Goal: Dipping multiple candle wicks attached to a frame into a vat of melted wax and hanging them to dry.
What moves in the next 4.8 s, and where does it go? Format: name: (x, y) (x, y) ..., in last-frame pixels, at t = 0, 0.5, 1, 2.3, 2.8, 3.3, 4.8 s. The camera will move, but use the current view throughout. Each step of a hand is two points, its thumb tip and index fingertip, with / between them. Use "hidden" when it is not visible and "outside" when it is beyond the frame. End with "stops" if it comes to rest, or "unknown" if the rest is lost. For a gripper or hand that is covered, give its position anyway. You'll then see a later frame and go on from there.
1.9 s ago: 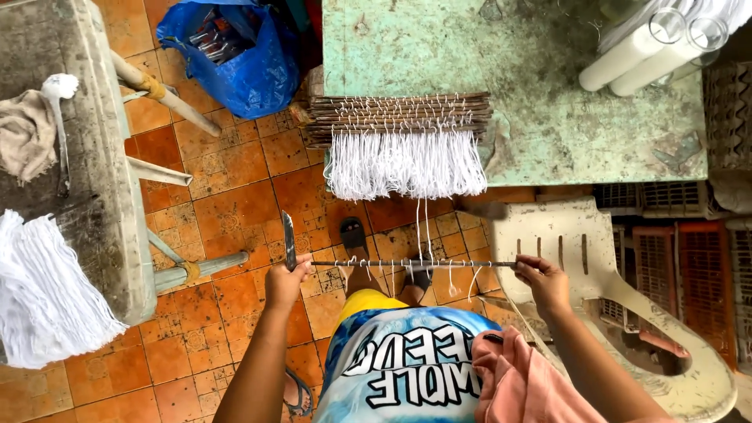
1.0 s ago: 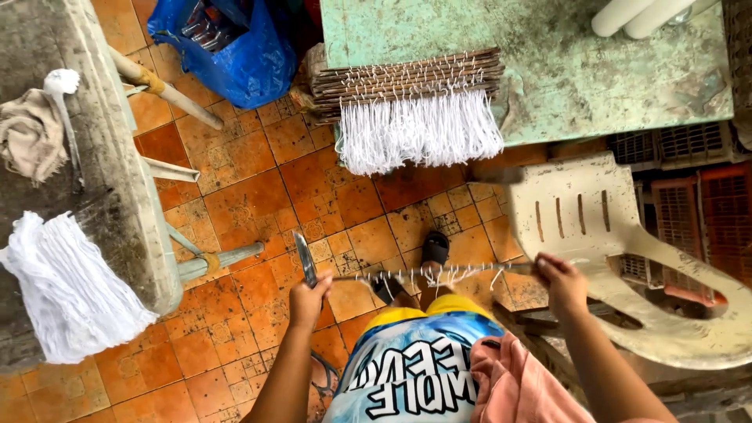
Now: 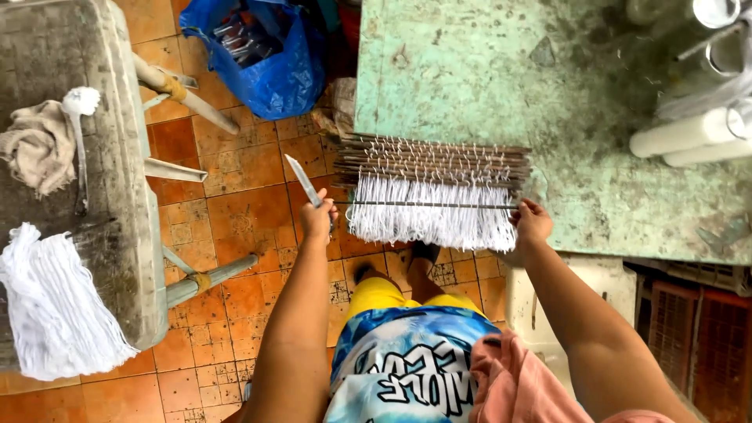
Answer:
knife with black handle: (308, 189) (316, 166) (317, 161) (315, 171) (321, 163) (311, 176) outside
bunch of wooden sticks with white wicks: (425, 206) (431, 193) (429, 187) (432, 188) (431, 185) (430, 191) (115, 410)
left hand: (330, 200)/(325, 190) (335, 183)/(329, 174) (336, 178)/(330, 169) (340, 174)/(336, 176) (341, 172)/(335, 168) (336, 182)/(329, 179) outside
right hand: (522, 201)/(525, 198) (522, 194)/(525, 190) (522, 191)/(523, 187) (525, 189)/(530, 189) (524, 188)/(527, 186) (527, 192)/(530, 192) (155, 258)/(151, 250)

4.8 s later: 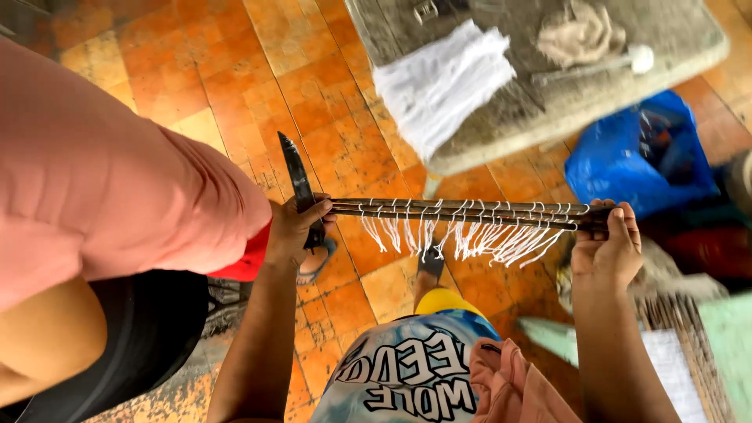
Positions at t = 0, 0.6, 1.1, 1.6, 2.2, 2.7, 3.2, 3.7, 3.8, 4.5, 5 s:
knife with black handle: (300, 188) (170, 7) outside outside outside outside outside outside outside outside outside
bunch of wooden sticks with white wicks: (458, 211) outside outside outside outside outside outside outside outside outside outside
left hand: (328, 202)/(327, 200) (214, 11)/(208, 17) outside outside outside outside outside outside outside outside outside
right hand: (614, 212)/(623, 207) outside outside outside outside outside outside outside outside outside outside

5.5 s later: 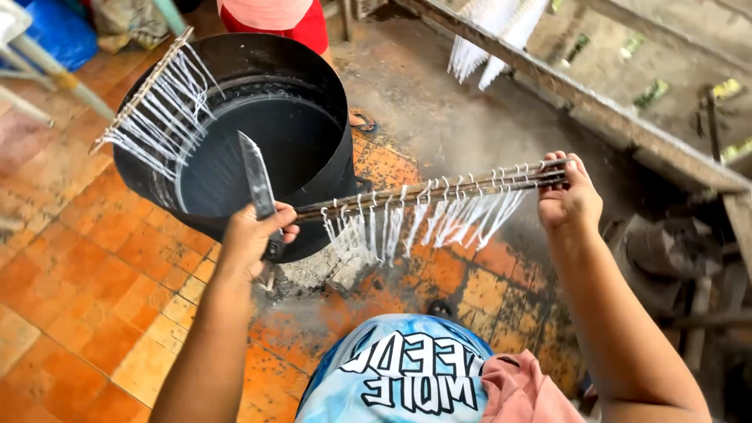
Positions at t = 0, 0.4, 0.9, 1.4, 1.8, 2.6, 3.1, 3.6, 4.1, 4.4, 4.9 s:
knife with black handle: (261, 192) (227, 155) (110, 130) (150, 175) (184, 194) (200, 227) (200, 223) (191, 203) (177, 175) (192, 187) (232, 208)
bunch of wooden sticks with white wicks: (425, 193) (398, 90) (273, 52) (252, 108) (267, 142) (270, 166) (271, 167) (268, 156) (255, 110) (267, 117) (301, 133)
left hand: (293, 211)/(288, 209) (268, 161)/(260, 162) (166, 132)/(154, 134) (186, 170)/(182, 175) (216, 195)/(215, 198) (226, 219)/(226, 224) (229, 216)/(230, 220) (223, 206)/(225, 210) (206, 165)/(206, 173) (220, 176)/(219, 184) (258, 194)/(257, 205)
right hand: (571, 162)/(572, 156) (514, 14)/(517, 1) outside (309, 37)/(303, 33) (304, 83)/(302, 81) (303, 111)/(301, 108) (305, 114)/(301, 112) (302, 99)/(299, 96) (291, 44)/(287, 40) (301, 48)/(298, 45) (330, 60)/(329, 61)

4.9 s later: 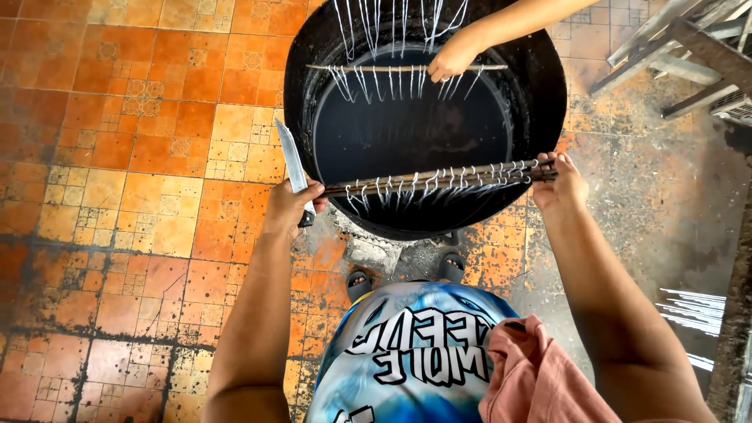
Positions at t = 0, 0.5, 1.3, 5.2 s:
knife with black handle: (295, 168) (305, 185) (294, 185) hidden
bunch of wooden sticks with white wicks: (432, 180) (438, 199) (438, 201) (422, 192)
left hand: (323, 184)/(317, 186) (332, 198)/(325, 200) (307, 188)/(314, 196) (402, 400)/(402, 394)
right hand: (563, 156)/(564, 154) (558, 180)/(563, 179) (582, 184)/(574, 189) outside

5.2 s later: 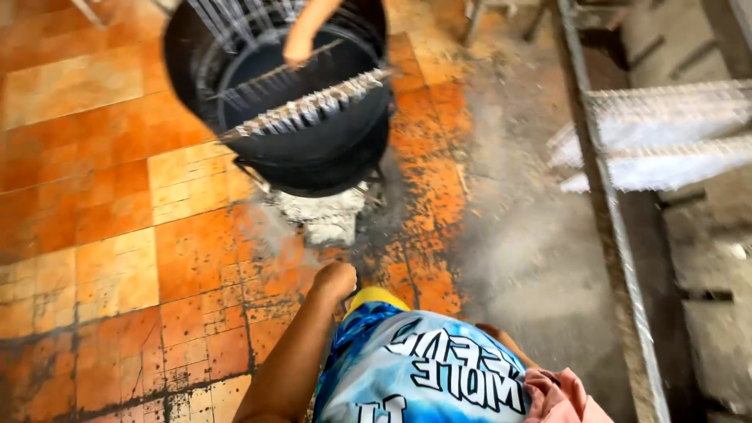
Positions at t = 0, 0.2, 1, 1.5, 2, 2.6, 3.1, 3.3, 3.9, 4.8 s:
bunch of wooden sticks with white wicks: (308, 106) (308, 106) (314, 108) (324, 112) (330, 117) (323, 124) (320, 120) (320, 124) (331, 120) (333, 118)
single wooden stick with white wicks: hidden hidden hidden hidden (313, 83) (275, 18) outside outside (299, 70) hidden
left hand: (351, 287)/(352, 285) (307, 268)/(307, 268) (285, 101)/(285, 98) (296, 110)/(297, 105) (292, 97)/(293, 95) (252, 36)/(253, 33) outside outside (274, 89)/(276, 86) (292, 100)/(291, 98)
right hand: (521, 389)/(523, 385) (420, 281)/(426, 262) (337, 142)/(341, 102) (325, 129)/(335, 88) (331, 131)/(334, 88) (333, 134)/(335, 90) (326, 128)/(333, 86) (332, 135)/(334, 89) (335, 134)/(334, 90) (388, 60)/(398, 68)

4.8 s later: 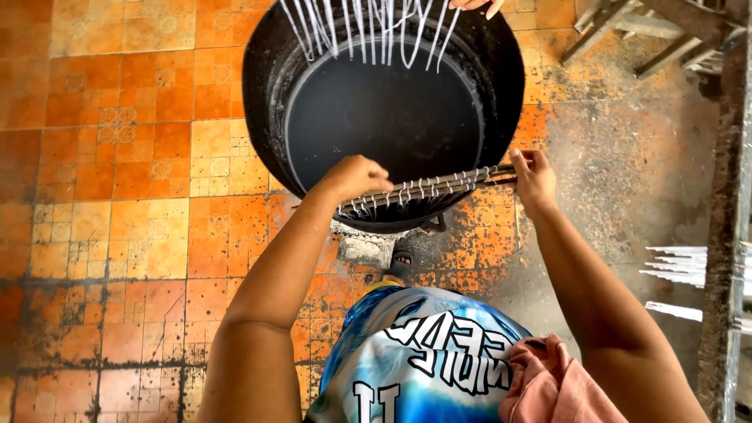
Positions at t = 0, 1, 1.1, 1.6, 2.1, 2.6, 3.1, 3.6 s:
bunch of wooden sticks with white wicks: (423, 187) (400, 149) (397, 145) (390, 134) (393, 132) (391, 130) (394, 131) (387, 105)
left hand: (392, 188)/(388, 177) (288, 133)/(286, 163) (285, 128)/(281, 155) (297, 117)/(287, 140) (319, 106)/(312, 124) (317, 103)/(312, 119) (320, 106)/(314, 124) (301, 70)/(298, 99)
right hand: (513, 149)/(519, 154) (510, 112)/(515, 133) (508, 110)/(513, 132) (478, 117)/(495, 130) (470, 117)/(477, 135) (466, 122)/(463, 137) (475, 112)/(475, 130) (474, 108)/(470, 108)

